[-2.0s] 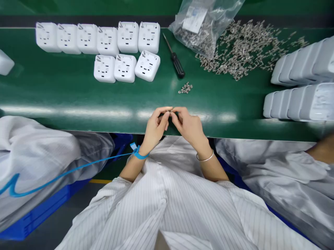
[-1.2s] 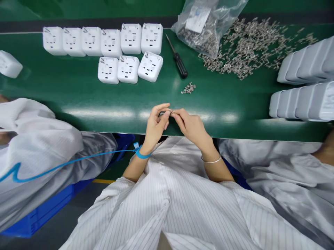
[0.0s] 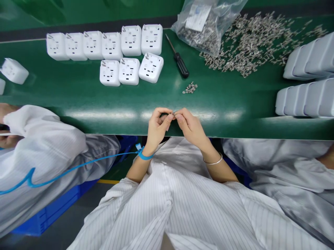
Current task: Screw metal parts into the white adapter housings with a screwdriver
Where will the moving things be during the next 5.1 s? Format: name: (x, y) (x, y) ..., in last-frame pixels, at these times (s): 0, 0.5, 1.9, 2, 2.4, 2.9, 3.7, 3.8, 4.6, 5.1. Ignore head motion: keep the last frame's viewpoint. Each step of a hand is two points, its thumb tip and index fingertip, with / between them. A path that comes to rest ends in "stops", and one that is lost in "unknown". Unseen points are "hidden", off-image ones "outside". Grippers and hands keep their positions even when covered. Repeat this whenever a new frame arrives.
left hand: (173, 114)/(171, 112) (172, 114)/(172, 115) (174, 115)/(173, 114) (174, 115)/(175, 114) (173, 115)/(175, 114) (173, 115)/(172, 116) (170, 116)/(168, 118) stops
right hand: (176, 114)/(174, 119) (176, 116)/(173, 121) (175, 116)/(177, 117) (176, 116)/(177, 116) (174, 116)/(177, 112) (174, 117)/(175, 116) (177, 118)/(178, 118) (177, 117)/(178, 117) (172, 121)/(168, 113) (174, 118)/(174, 119)

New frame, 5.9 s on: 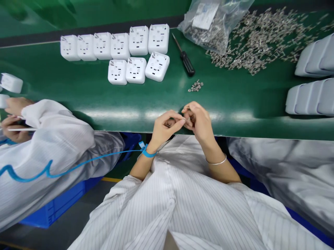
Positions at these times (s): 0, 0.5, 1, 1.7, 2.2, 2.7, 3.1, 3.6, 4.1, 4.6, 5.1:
tangled small metal clips: (174, 112) (170, 107) (166, 112) (166, 114) (164, 112) (173, 106) (171, 104) (171, 103) (169, 103) (158, 100) (156, 99)
handful of small metal clips: (190, 119) (190, 109) hidden hidden hidden hidden hidden hidden hidden hidden (182, 112)
left hand: (186, 120)/(184, 121) (176, 102)/(178, 101) (165, 112)/(160, 100) (164, 115)/(161, 99) (164, 115)/(164, 101) (173, 104)/(171, 100) (170, 101)/(167, 99) (172, 104)/(168, 97) (166, 100)/(167, 97) (156, 98)/(159, 91) (151, 98)/(159, 89)
right hand: (189, 102)/(184, 112) (193, 95)/(187, 101) (223, 86)/(228, 84) (173, 102)/(177, 112) (165, 114)/(167, 114) (174, 100)/(177, 110) (175, 96)/(177, 108) (173, 104)/(173, 104) (172, 102)/(173, 105) (171, 116)/(175, 113) (174, 96)/(175, 110)

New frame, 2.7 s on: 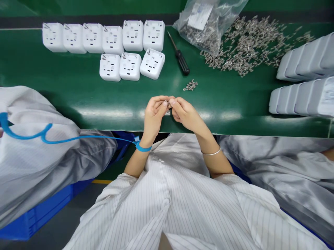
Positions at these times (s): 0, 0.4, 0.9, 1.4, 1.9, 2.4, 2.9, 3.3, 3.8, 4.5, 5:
tangled small metal clips: (169, 104) (166, 103) (166, 101) (164, 102) (153, 98) (151, 97) (154, 101) (161, 101) (163, 100) (167, 99) (169, 99)
left hand: (169, 102)/(166, 99) (165, 99)/(162, 97) (167, 102)/(164, 95) (162, 99)/(162, 95) (151, 96)/(154, 89) (146, 96)/(154, 86) (150, 95)/(158, 94) (158, 98)/(161, 90) (161, 98)/(161, 98) (162, 98)/(163, 99) (167, 100)/(168, 95)
right hand: (170, 98)/(172, 108) (171, 94)/(172, 106) (169, 103)/(169, 103) (168, 100)/(168, 104) (166, 114)/(170, 112) (170, 94)/(170, 108) (166, 99)/(171, 108) (164, 103)/(164, 100) (166, 100)/(165, 100) (170, 99)/(172, 100) (170, 100)/(172, 102)

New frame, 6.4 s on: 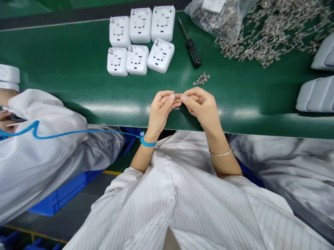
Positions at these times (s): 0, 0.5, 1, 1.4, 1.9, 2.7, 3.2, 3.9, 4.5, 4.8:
tangled small metal clips: (174, 97) (175, 98) (179, 97) (180, 97) (176, 97) (184, 97) hidden hidden hidden hidden
handful of small metal clips: (199, 102) (192, 107) (192, 106) (195, 107) (197, 105) (195, 106) (194, 106) (215, 98) (231, 101) (229, 103)
small cluster of metal clips: (202, 79) (202, 79) (202, 79) (202, 79) (202, 79) (202, 79) (202, 79) (202, 79) (205, 77) (203, 67)
left hand: (174, 94)/(173, 93) (173, 94)/(176, 92) (179, 101)/(181, 92) (175, 97)/(179, 90) (176, 98)/(178, 90) (181, 101)/(179, 92) (192, 112)/(202, 99) (194, 82)/(190, 85) (202, 82)/(193, 83) (202, 62)/(194, 65)
right hand: (182, 96)/(184, 99) (177, 102)/(177, 95) (178, 101)/(180, 98) (178, 101)/(183, 99) (201, 76)/(190, 99) (189, 89)/(188, 97) (197, 90)/(191, 101) (228, 81)/(218, 75) (256, 84)/(229, 78) (247, 85)/(228, 82)

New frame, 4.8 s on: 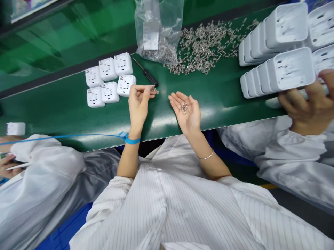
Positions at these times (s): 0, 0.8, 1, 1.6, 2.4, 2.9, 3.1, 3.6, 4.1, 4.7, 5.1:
handful of small metal clips: (184, 108) (185, 108) (185, 107) hidden hidden (174, 88) (175, 88) (172, 90) (175, 88) (176, 89) (175, 93)
left hand: (148, 87)/(148, 89) (154, 90)/(152, 90) (151, 89)/(150, 85) (148, 88)/(147, 85) (156, 91)/(155, 88) (155, 93)/(151, 90) (159, 95)/(153, 89) (155, 93)/(158, 92) (156, 93)/(155, 98) (159, 95)/(156, 90) (158, 97)/(158, 90)
right hand: (190, 93)/(177, 94) (191, 94)/(178, 95) (187, 92)/(178, 94) (168, 80)/(169, 80) (160, 88)/(157, 86) (157, 93)/(158, 94) (158, 90)/(159, 91) (156, 91)/(158, 93) (158, 89)/(160, 92) (157, 87)/(162, 91) (158, 90)/(161, 93)

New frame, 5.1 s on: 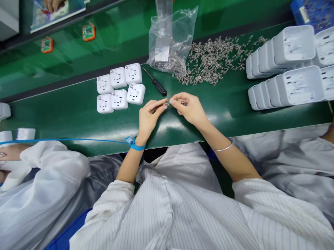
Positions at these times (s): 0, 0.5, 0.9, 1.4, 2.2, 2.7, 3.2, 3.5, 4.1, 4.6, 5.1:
handful of small metal clips: (184, 103) (183, 104) (183, 104) (183, 106) (182, 108) (182, 107) (181, 108) (182, 108) (182, 106) (181, 108) (178, 110)
right hand: (168, 100)/(171, 102) (167, 102)/(170, 105) (167, 101)/(170, 104) (173, 105)/(172, 103) (167, 106)/(168, 104) (168, 105)/(171, 107) (163, 109)/(167, 109) (164, 108)/(169, 109) (166, 104)/(169, 107) stops

